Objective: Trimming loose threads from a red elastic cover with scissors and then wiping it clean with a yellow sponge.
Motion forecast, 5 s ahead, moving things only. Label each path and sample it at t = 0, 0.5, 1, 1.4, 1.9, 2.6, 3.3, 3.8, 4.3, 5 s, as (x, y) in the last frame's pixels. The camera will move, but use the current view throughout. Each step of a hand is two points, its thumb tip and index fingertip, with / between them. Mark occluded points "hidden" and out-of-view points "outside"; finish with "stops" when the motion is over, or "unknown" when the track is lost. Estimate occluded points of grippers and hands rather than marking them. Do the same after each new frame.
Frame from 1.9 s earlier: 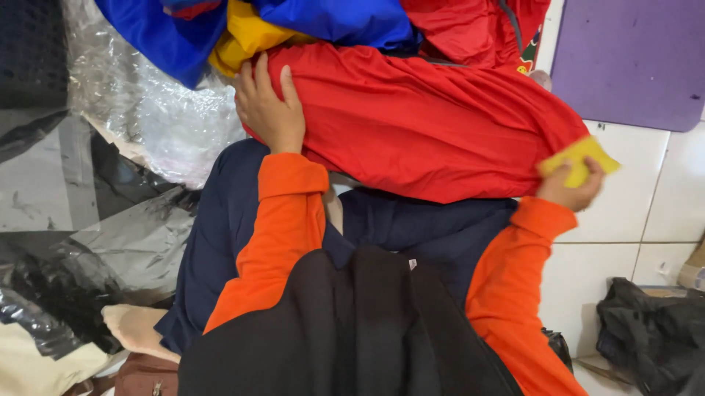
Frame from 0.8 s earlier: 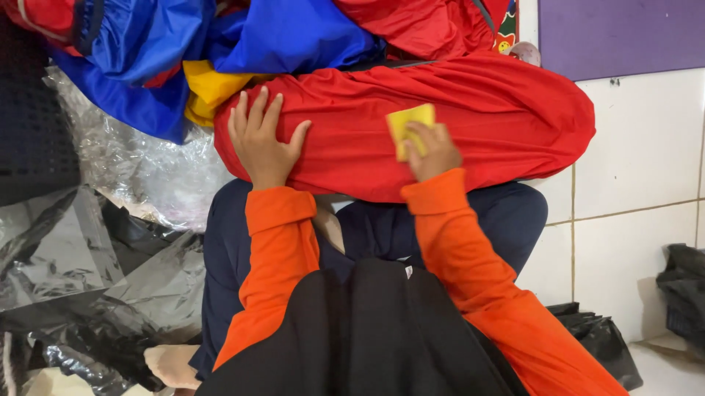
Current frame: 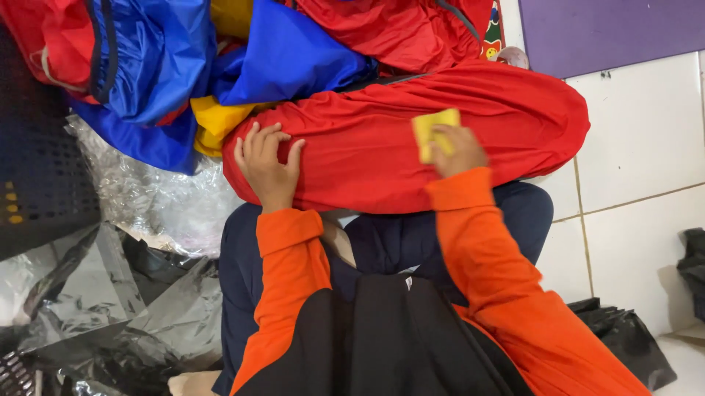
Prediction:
yellow sponge: (437, 134) (434, 140) (597, 111) (432, 136) (461, 169) (440, 107) (543, 115) (582, 142) (537, 182) hidden
red elastic cover with gray trim: (405, 139) (395, 142) (396, 140) (399, 141) (395, 142) (388, 146) (400, 141) (424, 139) (442, 138) (434, 135)
left hand: (305, 139)/(290, 140) (382, 165)/(378, 159) (372, 181)/(370, 177) (369, 188)/(365, 188) (367, 186)/(363, 186) (367, 166)/(351, 178) (372, 158)/(359, 174) (519, 123)/(533, 99) (568, 118)/(566, 117) (576, 117)/(586, 113)
right hand: (433, 146)/(434, 129) (420, 156)/(429, 136) (582, 117)/(598, 105) (430, 157)/(429, 138) (452, 184)/(458, 167) (432, 119)/(436, 103) (533, 120)/(546, 107) (558, 151)/(592, 137) (542, 187)/(532, 179) (556, 137)/(562, 123)

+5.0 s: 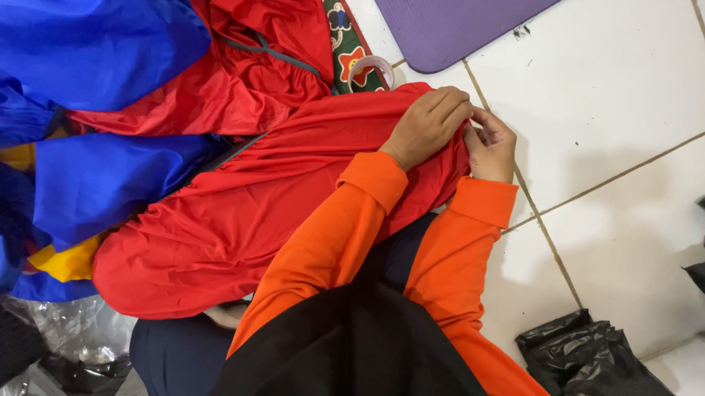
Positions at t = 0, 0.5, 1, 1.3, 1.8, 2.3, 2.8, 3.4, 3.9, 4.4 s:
red elastic cover with gray trim: (284, 198) (283, 202) (281, 199) (284, 200) (275, 216) (248, 229) (276, 210) (242, 244) (250, 247) (272, 238)
left hand: (462, 109)/(467, 104) (435, 78)/(400, 104) (413, 67)/(401, 79) (493, 54)/(477, 63) (424, 108)/(414, 105) (344, 130)/(337, 126) (112, 296)/(131, 287) (69, 349)/(83, 337) (180, 271)/(156, 264) (271, 244)/(264, 224)
right hand: (464, 128)/(466, 108) (492, 116)/(486, 109) (488, 112)/(471, 117) (495, 114)/(476, 131) (457, 135)/(459, 137) (390, 148)/(388, 146) (395, 117)/(402, 111) (347, 145)/(359, 140) (385, 135)/(389, 110) (324, 196)/(266, 170)

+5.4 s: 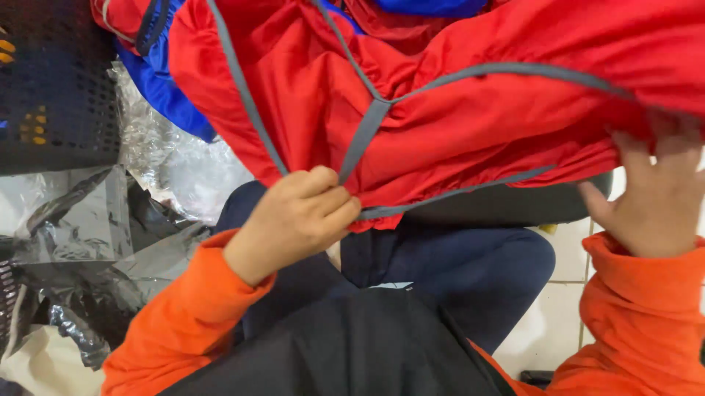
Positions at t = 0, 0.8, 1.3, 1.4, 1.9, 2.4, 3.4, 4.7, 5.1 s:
yellow sponge: (548, 228) (548, 228) (548, 228) (548, 228) (548, 228) (548, 228) hidden (622, 270) (456, 184)
red elastic cover with gray trim: (441, 110) (416, 170) (416, 167) (423, 172) (424, 164) (395, 144) (410, 156) stops
left hand: (348, 200)/(356, 201) (401, 189)/(396, 182) (412, 212)/(412, 207) (404, 223)/(400, 221) (288, 193)/(262, 166) (405, 191)/(407, 158) (421, 193)/(421, 185) (429, 215)/(442, 189) (429, 236)/(440, 196)
right hand: (592, 173)/(620, 132) (422, 199)/(417, 195) (413, 184)/(411, 177) (409, 158)/(406, 149) (399, 169)/(400, 157) (404, 182)/(410, 167) (544, 231)/(540, 233) (602, 272)/(628, 272) (469, 192)/(473, 179)

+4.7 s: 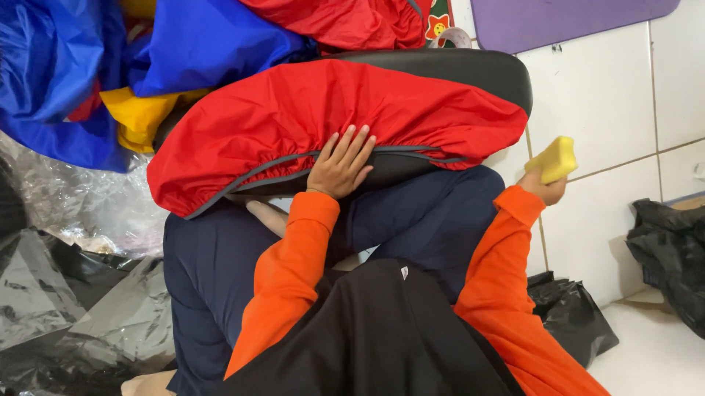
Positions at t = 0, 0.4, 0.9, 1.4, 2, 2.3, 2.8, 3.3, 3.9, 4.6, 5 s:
yellow sponge: (553, 161) (385, 122) (490, 54) (550, 99) (476, 99) (339, 118) (257, 142) (208, 118) (173, 130) (250, 101) (394, 71)
red elastic cover with gray trim: (336, 119) (334, 114) (322, 112) (334, 116) (303, 121) (301, 121) (305, 126) (279, 144) (303, 129) (292, 134) (305, 124)
left hand: (373, 166)/(377, 136) (380, 187)/(378, 145) (380, 181)/(377, 144) (379, 179)/(375, 144) (373, 176)/(377, 147) (333, 164)/(327, 137) (353, 187)/(332, 151) (325, 197)/(293, 151) (308, 185)/(301, 159) (308, 170)/(294, 135) (334, 161)/(314, 128)
right hand: (538, 171)/(559, 164) (404, 132)/(403, 118) (499, 53)/(510, 52) (560, 101)/(568, 109) (479, 88)/(507, 82) (347, 115)/(363, 100) (284, 145)/(279, 122) (243, 113)/(239, 96) (187, 133)/(190, 113) (251, 100)/(268, 88) (396, 64)/(413, 62)

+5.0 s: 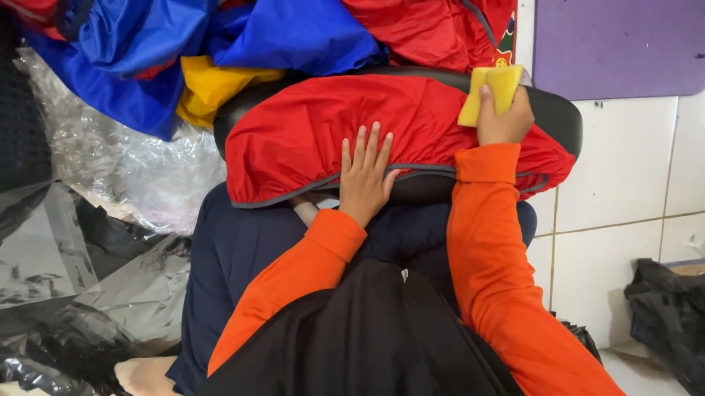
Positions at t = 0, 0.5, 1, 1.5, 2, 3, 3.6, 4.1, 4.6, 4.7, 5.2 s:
yellow sponge: (491, 96) (576, 146) (540, 193) stops
red elastic cover with gray trim: (397, 130) (402, 129) (482, 134) (470, 127) (410, 114) (388, 121) (406, 129) (429, 127) (434, 126) (434, 125) (404, 117)
left hand: (400, 169)/(390, 133) (399, 165)/(388, 129) (537, 250)/(550, 237) (614, 348)/(646, 376) (438, 164)/(451, 139) (288, 144)/(239, 124) (295, 147)/(273, 136) (405, 145)/(420, 118) (430, 159)/(422, 129) (436, 164)/(434, 129) (426, 175)/(421, 141)
right hand: (484, 87)/(501, 89) (571, 141)/(585, 149) (571, 192)/(586, 193) (516, 151)/(524, 130) (479, 134)/(479, 109) (434, 140)/(439, 109) (366, 138)/(367, 102) (347, 155)/(354, 135) (477, 173)/(491, 156) (476, 159)/(507, 142) (421, 156)/(435, 120)

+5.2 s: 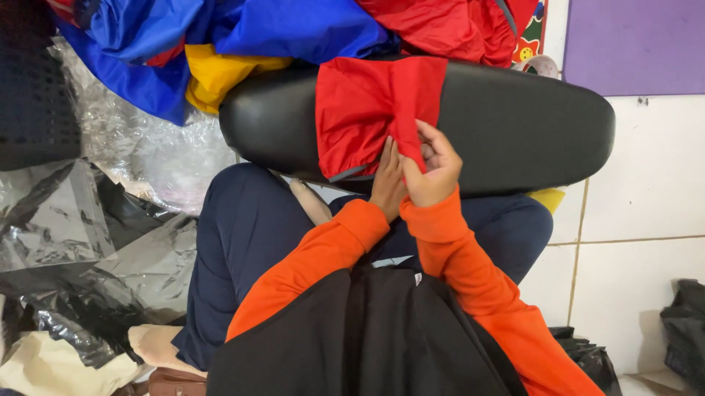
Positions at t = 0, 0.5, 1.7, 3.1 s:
red elastic cover with gray trim: (378, 114) (409, 123) (372, 122) (372, 130)
left hand: (423, 178)/(417, 143) (432, 182)/(426, 139) (423, 183)/(415, 135) (323, 159)/(320, 153)
right hand: (403, 155)/(416, 120) (457, 150)/(485, 124) (388, 151)/(390, 111) (385, 157)/(382, 123)

